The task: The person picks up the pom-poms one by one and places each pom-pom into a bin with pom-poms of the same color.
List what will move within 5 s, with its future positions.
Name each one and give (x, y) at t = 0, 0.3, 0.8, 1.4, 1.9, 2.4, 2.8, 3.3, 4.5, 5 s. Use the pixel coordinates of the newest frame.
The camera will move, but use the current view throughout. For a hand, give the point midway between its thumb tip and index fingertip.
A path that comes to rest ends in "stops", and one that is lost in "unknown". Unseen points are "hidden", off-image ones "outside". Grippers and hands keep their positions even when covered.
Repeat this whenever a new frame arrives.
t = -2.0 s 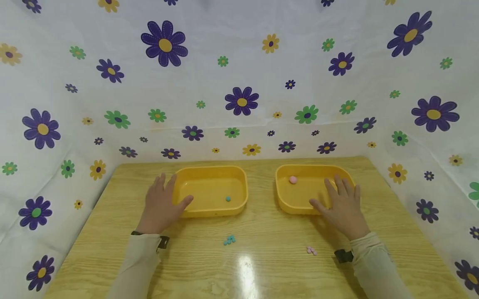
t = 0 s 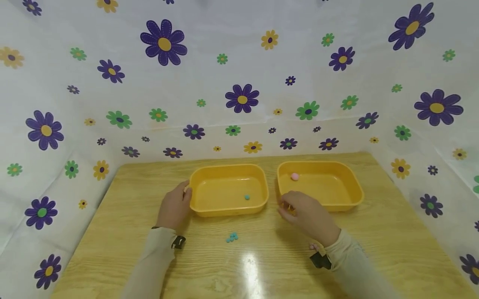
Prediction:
small blue pom-pom: (237, 238) (237, 238) hidden hidden hidden (236, 238) (236, 233) (235, 228) (246, 211) (245, 207)
right hand: (278, 206) (253, 221) (236, 235) (236, 233) (237, 234) (236, 233) (238, 230) (236, 225) (247, 209) (247, 206)

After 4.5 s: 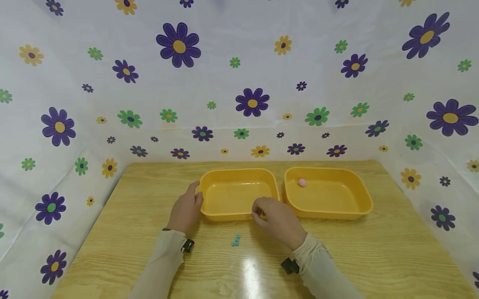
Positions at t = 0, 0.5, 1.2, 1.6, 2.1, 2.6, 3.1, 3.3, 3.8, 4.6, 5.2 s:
small blue pom-pom: (253, 214) (253, 211) (244, 189) (236, 187) (234, 195) (232, 204) stops
right hand: (255, 213) (254, 209) (245, 190) (239, 186) (236, 194) (237, 195) (245, 195) (250, 201) (256, 214) (239, 237) (242, 238)

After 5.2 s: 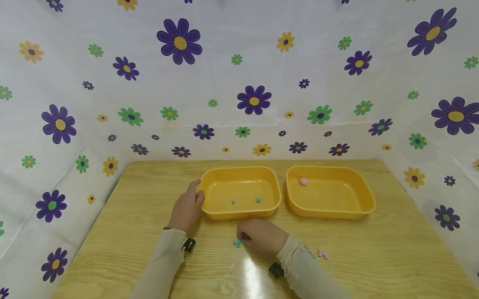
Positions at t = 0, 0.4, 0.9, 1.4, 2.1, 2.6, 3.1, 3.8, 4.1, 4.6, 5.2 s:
small blue pom-pom: (242, 238) (241, 237) (241, 235) (241, 224) (248, 212) (249, 212) (248, 212) (250, 210) (251, 206) (250, 202) (249, 185)
right hand: (243, 237) (241, 240) (242, 235) (242, 222) (250, 209) (250, 210) (250, 211) (252, 208) (253, 205) (252, 201) (250, 184)

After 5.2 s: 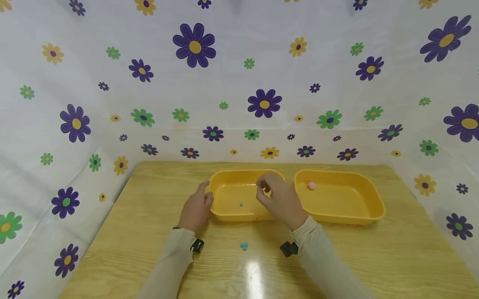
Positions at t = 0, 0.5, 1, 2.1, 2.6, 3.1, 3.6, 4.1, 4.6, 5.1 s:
small blue pom-pom: (258, 187) (247, 176) hidden (248, 204) stops
right hand: (259, 187) (250, 176) (252, 187) (262, 190) (265, 207) (250, 227) (243, 241) stops

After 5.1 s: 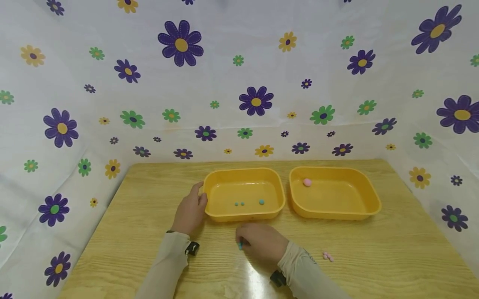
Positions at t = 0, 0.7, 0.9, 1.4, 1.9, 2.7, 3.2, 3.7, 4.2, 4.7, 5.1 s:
small blue pom-pom: (242, 243) (241, 239) (240, 237) (249, 223) (266, 204) (275, 197) (275, 197) stops
right hand: (241, 242) (241, 238) (240, 236) (250, 222) (267, 205) (276, 197) stops

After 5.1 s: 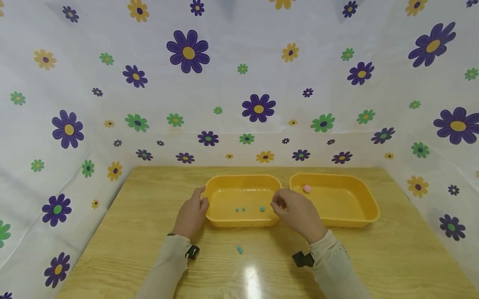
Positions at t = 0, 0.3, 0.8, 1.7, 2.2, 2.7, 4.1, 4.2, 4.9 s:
small blue pom-pom: (272, 203) (273, 203) (274, 203) (272, 194) (260, 178) (250, 185) (247, 206) stops
right hand: (274, 203) (275, 202) (274, 203) (272, 194) (261, 180) (253, 187) (254, 204) (255, 208) (259, 224)

